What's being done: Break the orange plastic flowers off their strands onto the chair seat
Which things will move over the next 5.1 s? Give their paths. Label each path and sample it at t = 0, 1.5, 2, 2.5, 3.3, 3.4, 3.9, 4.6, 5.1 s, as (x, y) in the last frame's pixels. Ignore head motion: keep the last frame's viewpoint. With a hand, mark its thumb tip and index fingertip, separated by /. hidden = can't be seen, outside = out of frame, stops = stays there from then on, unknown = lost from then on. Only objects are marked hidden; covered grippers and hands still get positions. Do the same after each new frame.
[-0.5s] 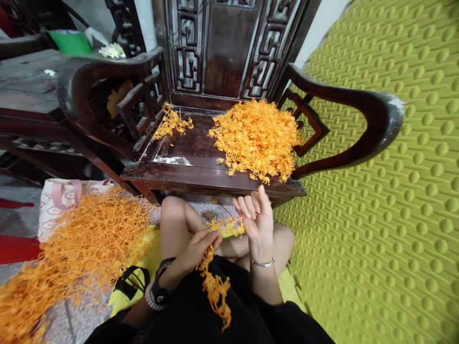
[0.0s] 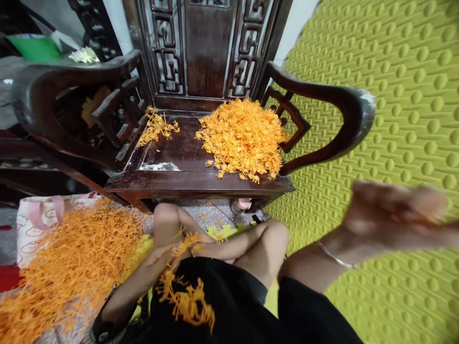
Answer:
orange plastic flower strand: (183, 282) (197, 241) (206, 240) (214, 239) (202, 299) (203, 303) (220, 313) (216, 320) (211, 319)
left hand: (180, 249)/(180, 261) (177, 224)/(177, 242) unknown

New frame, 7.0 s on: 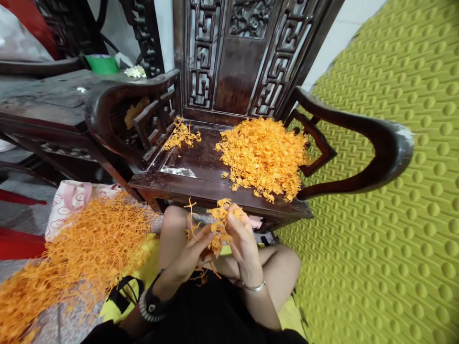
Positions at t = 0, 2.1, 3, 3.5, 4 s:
orange plastic flower strand: (214, 234) (195, 241) (192, 242) (195, 282) (181, 243)
left hand: (215, 231)/(218, 232) (198, 243)/(178, 268) (208, 246)/(198, 269) (198, 270)/(177, 297) (175, 221)/(162, 244)
right hand: (227, 214)/(227, 215) (308, 138)/(306, 135) (219, 209)/(228, 235) (272, 190)/(282, 223) (298, 124)/(295, 124)

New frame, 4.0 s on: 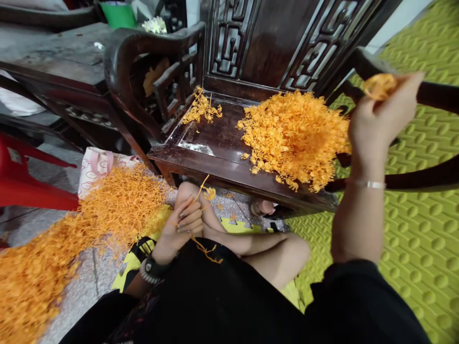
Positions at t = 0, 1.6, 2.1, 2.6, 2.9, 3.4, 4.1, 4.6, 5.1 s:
orange plastic flower strand: (201, 108) (201, 108) (203, 106) (186, 84) (221, 144) (248, 222) (294, 255) (288, 242) (281, 243)
right hand: (363, 94)/(358, 94) (246, 97)/(250, 96) (217, 90)/(219, 93) (226, 55)/(233, 68) (280, 116)/(288, 126) (291, 235)/(285, 234) (395, 285)/(345, 246) (318, 247)/(333, 223) unknown

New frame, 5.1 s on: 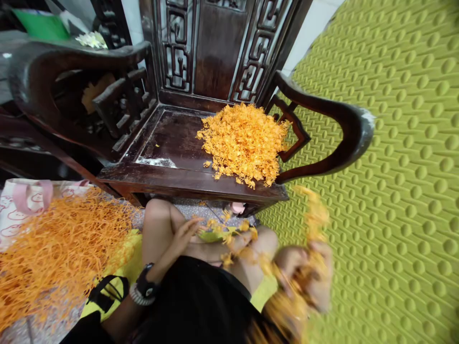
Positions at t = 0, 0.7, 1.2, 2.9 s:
orange plastic flower strand: (243, 240) (234, 245) (221, 303) (214, 262)
left hand: (201, 221)/(204, 217) (230, 250)/(234, 254) (194, 303)/(214, 302) (186, 266)/(202, 256)

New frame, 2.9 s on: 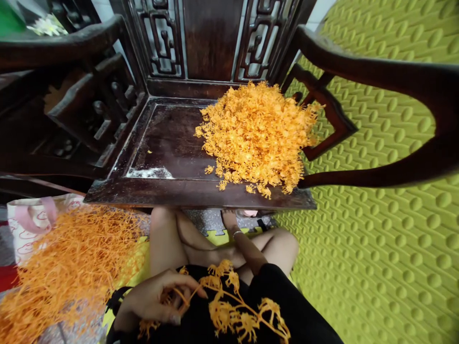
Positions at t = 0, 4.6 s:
orange plastic flower strand: (219, 304) (216, 327)
left hand: (179, 325)/(203, 296) outside/(197, 307)

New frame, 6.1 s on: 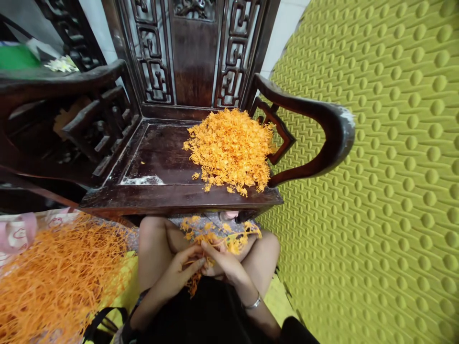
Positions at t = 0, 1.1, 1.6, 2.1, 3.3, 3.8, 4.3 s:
orange plastic flower strand: (214, 244) (228, 277) (207, 234) (199, 229) (230, 247) (221, 238) (220, 233)
left hand: (205, 259)/(209, 256) (201, 278)/(193, 298) (205, 253)/(211, 243) unknown

